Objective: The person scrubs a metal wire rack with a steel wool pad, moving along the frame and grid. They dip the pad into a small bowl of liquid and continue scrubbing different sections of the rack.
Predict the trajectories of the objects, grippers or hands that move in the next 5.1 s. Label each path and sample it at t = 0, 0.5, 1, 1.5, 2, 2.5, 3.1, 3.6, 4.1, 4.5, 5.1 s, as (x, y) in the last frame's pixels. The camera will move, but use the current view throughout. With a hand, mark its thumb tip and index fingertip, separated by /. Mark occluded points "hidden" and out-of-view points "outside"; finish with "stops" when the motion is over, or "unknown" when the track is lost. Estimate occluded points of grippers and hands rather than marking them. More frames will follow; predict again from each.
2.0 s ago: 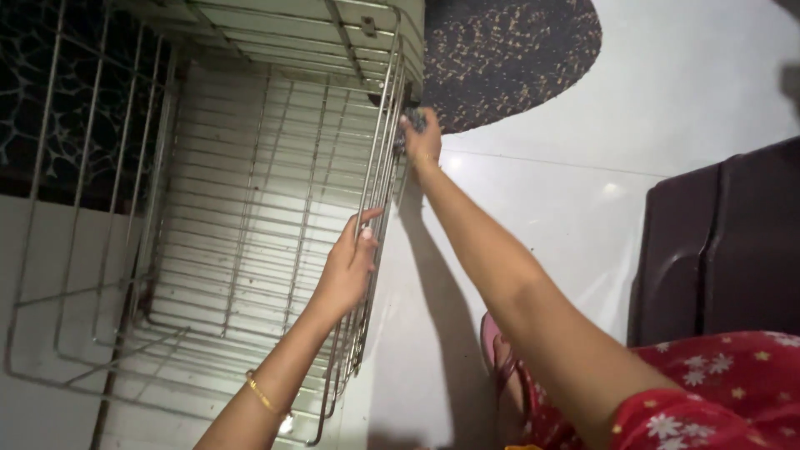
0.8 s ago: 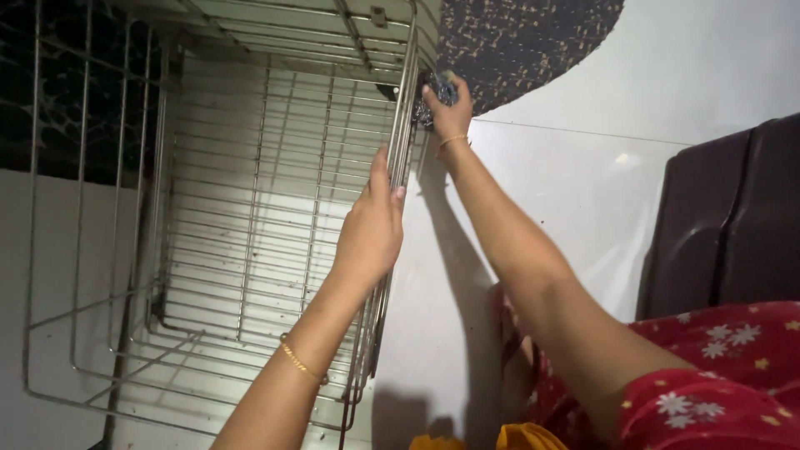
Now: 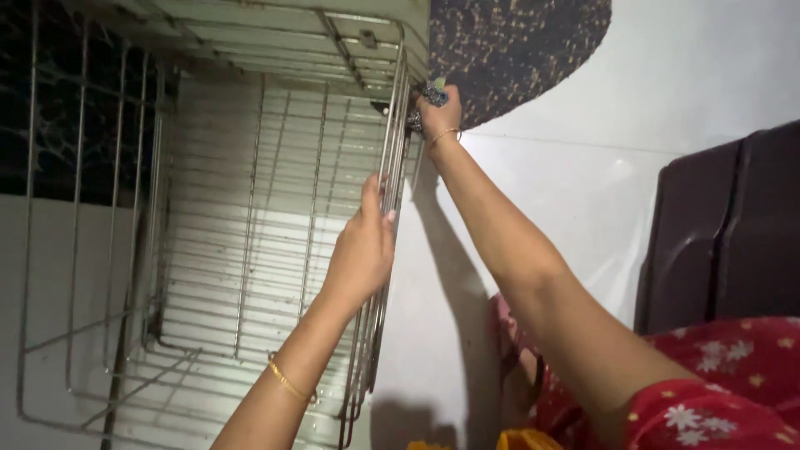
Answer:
steel wool scrubbing pad: (428, 100) (423, 121) (423, 107) (425, 96) (415, 127) (418, 141) (427, 119) (429, 159) (439, 135) (33, 266) outside
metal wire drawer rack with white panel: (256, 219) (249, 216) (246, 226) (248, 222) (242, 226) (242, 229) (251, 233) (254, 226) (233, 258) (197, 341) (236, 275)
left hand: (388, 214)/(376, 174) (388, 208)/(376, 168) (388, 211)/(374, 170) (389, 211)/(376, 169) (388, 208)/(373, 166) (386, 205)/(376, 165) (385, 208)/(383, 170) (386, 198)/(383, 166) (384, 201)/(372, 169) (188, 261)/(196, 249) unknown
right hand: (414, 101)/(430, 98) (412, 109)/(431, 102) (410, 108)/(427, 103) (410, 101)/(424, 96) (405, 110)/(421, 106) (406, 127)/(418, 128) (420, 106)/(434, 107) (454, 146)/(453, 131) (458, 111)/(465, 106) (3, 281)/outside outside

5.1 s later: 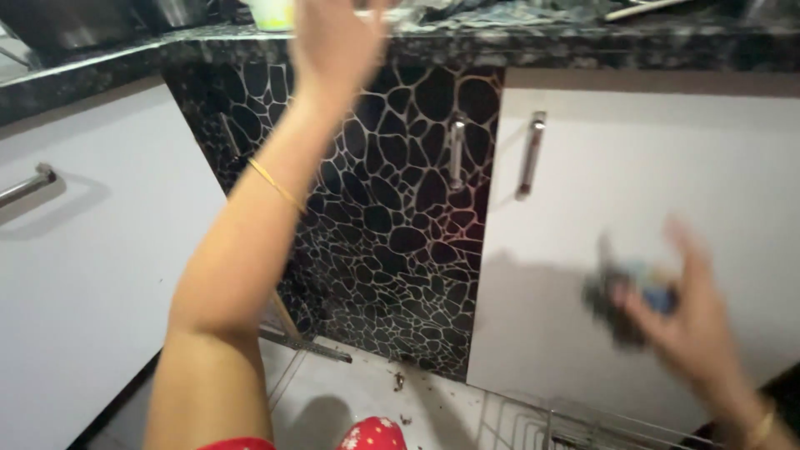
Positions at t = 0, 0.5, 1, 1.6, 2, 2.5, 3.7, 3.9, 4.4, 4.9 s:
steel wool scrubbing pad: (629, 302) (569, 142) outside outside outside outside outside outside outside outside
small bowl of green soap: (275, 13) (448, 153) (600, 276) outside outside outside stops
metal wire drawer rack with white panel: (612, 427) (612, 427) (612, 427) (612, 427) (612, 427) (612, 427) outside outside outside outside
left hand: outside (274, 66)/(253, 67) (566, 336)/(546, 296) outside outside outside outside outside outside outside
right hand: (623, 301)/(677, 236) (541, 136)/(611, 56) outside outside outside outside outside outside outside outside

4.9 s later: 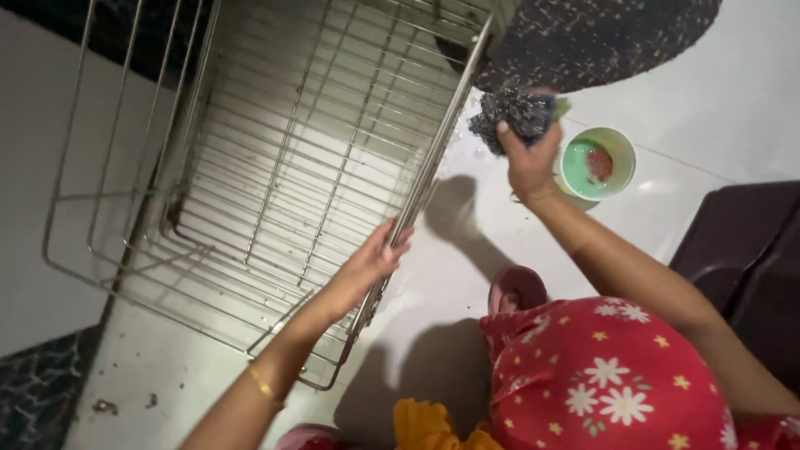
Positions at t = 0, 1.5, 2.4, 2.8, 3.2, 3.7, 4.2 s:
steel wool scrubbing pad: (512, 119) (371, 238) (430, 105) (360, 246) (431, 175) (414, 177) (367, 260)
metal wire drawer rack with white panel: (290, 138) (251, 165) (249, 149) (252, 156) (253, 158) (252, 160) (254, 153)
left hand: (395, 249)/(397, 217) (339, 313)/(360, 262) (329, 313)/(349, 263) (337, 287)/(339, 282) (339, 283)/(342, 294) (344, 286)/(345, 290) (343, 281)/(333, 254)
right hand: (502, 123)/(518, 101) (381, 215)/(378, 216) (433, 87)/(428, 87) (365, 228)/(362, 222) (439, 160)/(413, 157) (415, 174)/(394, 171) (383, 260)/(366, 244)

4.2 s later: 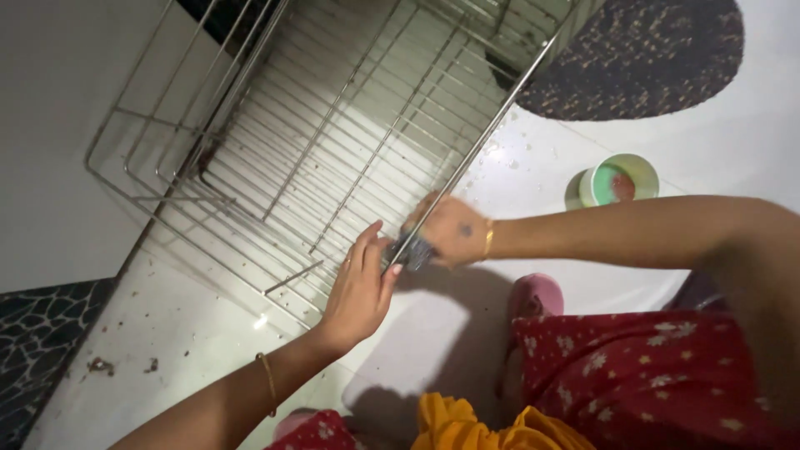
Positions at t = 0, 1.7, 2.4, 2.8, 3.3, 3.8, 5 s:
steel wool scrubbing pad: (410, 251) (428, 242) (603, 21) outside outside outside outside
metal wire drawer rack with white panel: (331, 122) (317, 128) (321, 94) (321, 97) (328, 79) (328, 79) (356, 67)
left hand: (393, 267)/(385, 239) (402, 262)/(390, 247) (425, 264)/(419, 256) (406, 297)/(392, 279) outside outside outside
right hand: (427, 254)/(412, 235) (442, 220)/(424, 212) (589, 37)/outside outside outside outside outside

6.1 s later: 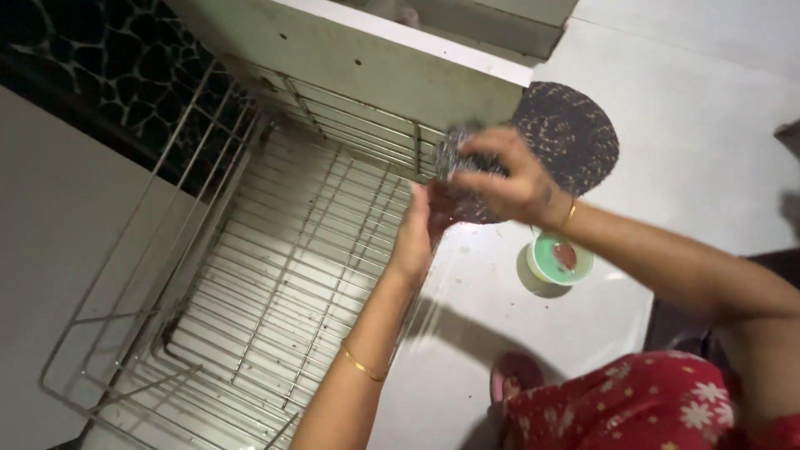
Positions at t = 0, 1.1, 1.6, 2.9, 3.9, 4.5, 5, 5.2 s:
steel wool scrubbing pad: (465, 155) (456, 130) (416, 74) (124, 29) outside (446, 152) (510, 235) (515, 247)
metal wire drawer rack with white panel: (294, 256) (274, 263) (236, 286) (247, 276) (223, 272) (270, 278) (293, 268) (293, 268)
left hand: (426, 189)/(452, 173) (413, 272)/(432, 239) (412, 282)/(431, 255) (104, 202)/(119, 207) (105, 208)/(116, 213) (125, 228)/(115, 208) (284, 287)/(282, 245) (279, 292)/(276, 252)
right hand: (467, 189)/(458, 175) (457, 126)/(437, 134) (419, 92)/(388, 75) (142, 36)/(87, 3) (92, 51)/(50, 40) (461, 171)/(439, 148) (512, 248)/(507, 221) (518, 257)/(506, 236)

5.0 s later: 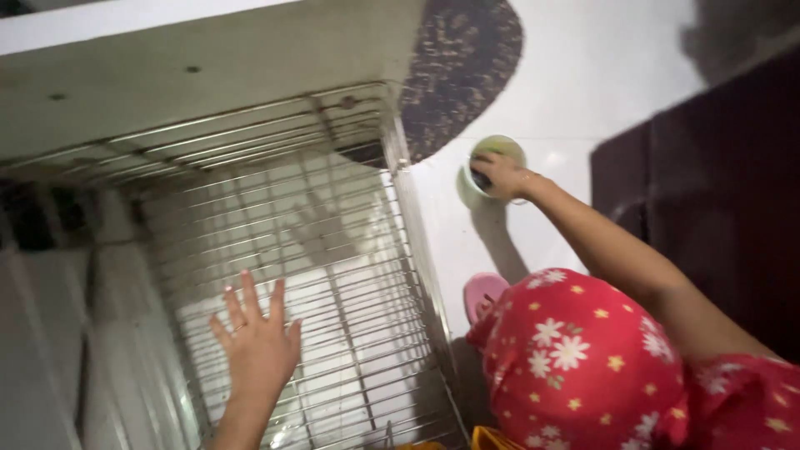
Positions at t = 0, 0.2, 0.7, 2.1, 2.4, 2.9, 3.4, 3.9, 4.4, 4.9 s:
steel wool scrubbing pad: (482, 175) (491, 184) (480, 116) (186, 157) (312, 144) (261, 143) (275, 157) (254, 167) (242, 172) (309, 169)
metal wire drawer rack with white panel: (294, 294) (294, 294) (294, 294) (289, 303) stops
left hand: (296, 321)/(274, 282) (293, 329)/(270, 291) (212, 334)/(170, 299) (113, 354)/(102, 342) (116, 360)/(98, 342) (108, 357)/(87, 342) (114, 364)/(96, 346) (109, 361)/(87, 346) (111, 362)/(88, 347) (107, 371)/(84, 349)
right hand: (490, 186)/(474, 163) (498, 192)/(479, 177) (474, 135)/(469, 101) (213, 163)/(185, 148) (304, 130)/(335, 123) (246, 132)/(271, 125) (278, 144)/(298, 141) (259, 156)/(295, 151) (252, 158)/(273, 154) (300, 165)/(317, 154)

